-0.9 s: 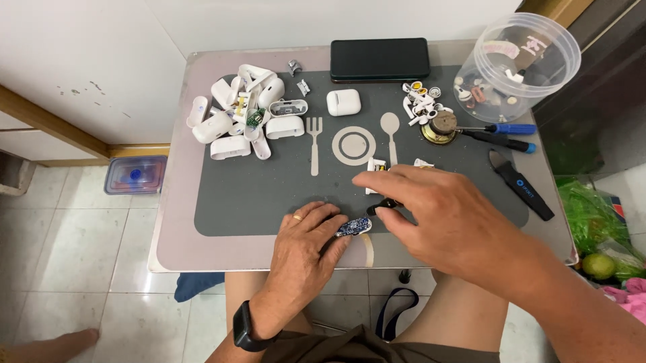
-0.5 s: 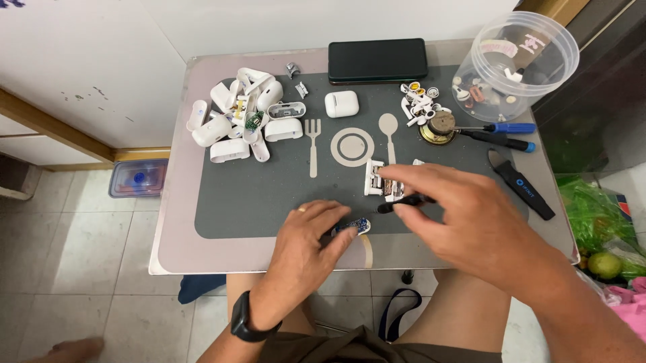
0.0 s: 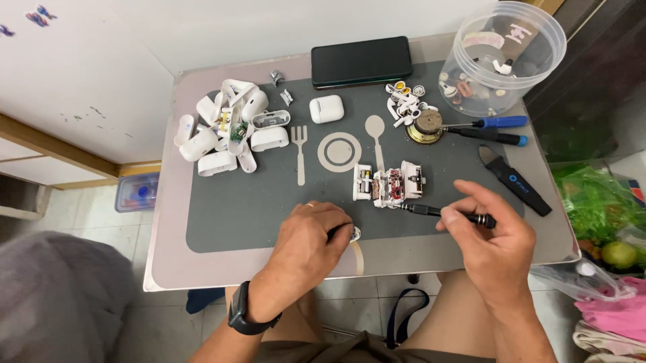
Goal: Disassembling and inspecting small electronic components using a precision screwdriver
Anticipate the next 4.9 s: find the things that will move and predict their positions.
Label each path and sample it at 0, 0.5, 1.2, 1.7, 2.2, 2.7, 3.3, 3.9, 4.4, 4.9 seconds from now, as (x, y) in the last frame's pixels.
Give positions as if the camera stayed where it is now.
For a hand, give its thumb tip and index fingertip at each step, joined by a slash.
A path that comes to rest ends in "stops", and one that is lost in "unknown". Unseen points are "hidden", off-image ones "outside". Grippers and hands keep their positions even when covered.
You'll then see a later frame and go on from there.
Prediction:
black precision screwdriver: (442, 213) (445, 216) (446, 227) (434, 226) (382, 240) (366, 243) (358, 242) (357, 241) (349, 241) (356, 231)
blue circuit board in white housing: (349, 234) (343, 236) (343, 236) (343, 240) (341, 241) stops
left hand: (343, 225)/(344, 237) (340, 159)/(340, 170) (346, 245)/(335, 210) (339, 248)/(339, 232) (339, 251)/(335, 232) (338, 253)/(334, 233) (338, 255)/(335, 237) (335, 260)/(331, 244) stops
right hand: (448, 210)/(456, 186) (459, 214)/(464, 191) (462, 217)/(464, 195) (428, 219)/(435, 183) (372, 237)/(383, 197) (358, 236)/(366, 203) (352, 240)/(353, 205) (344, 237)/(343, 203) (339, 236)/(331, 205) (337, 222)/(334, 192)

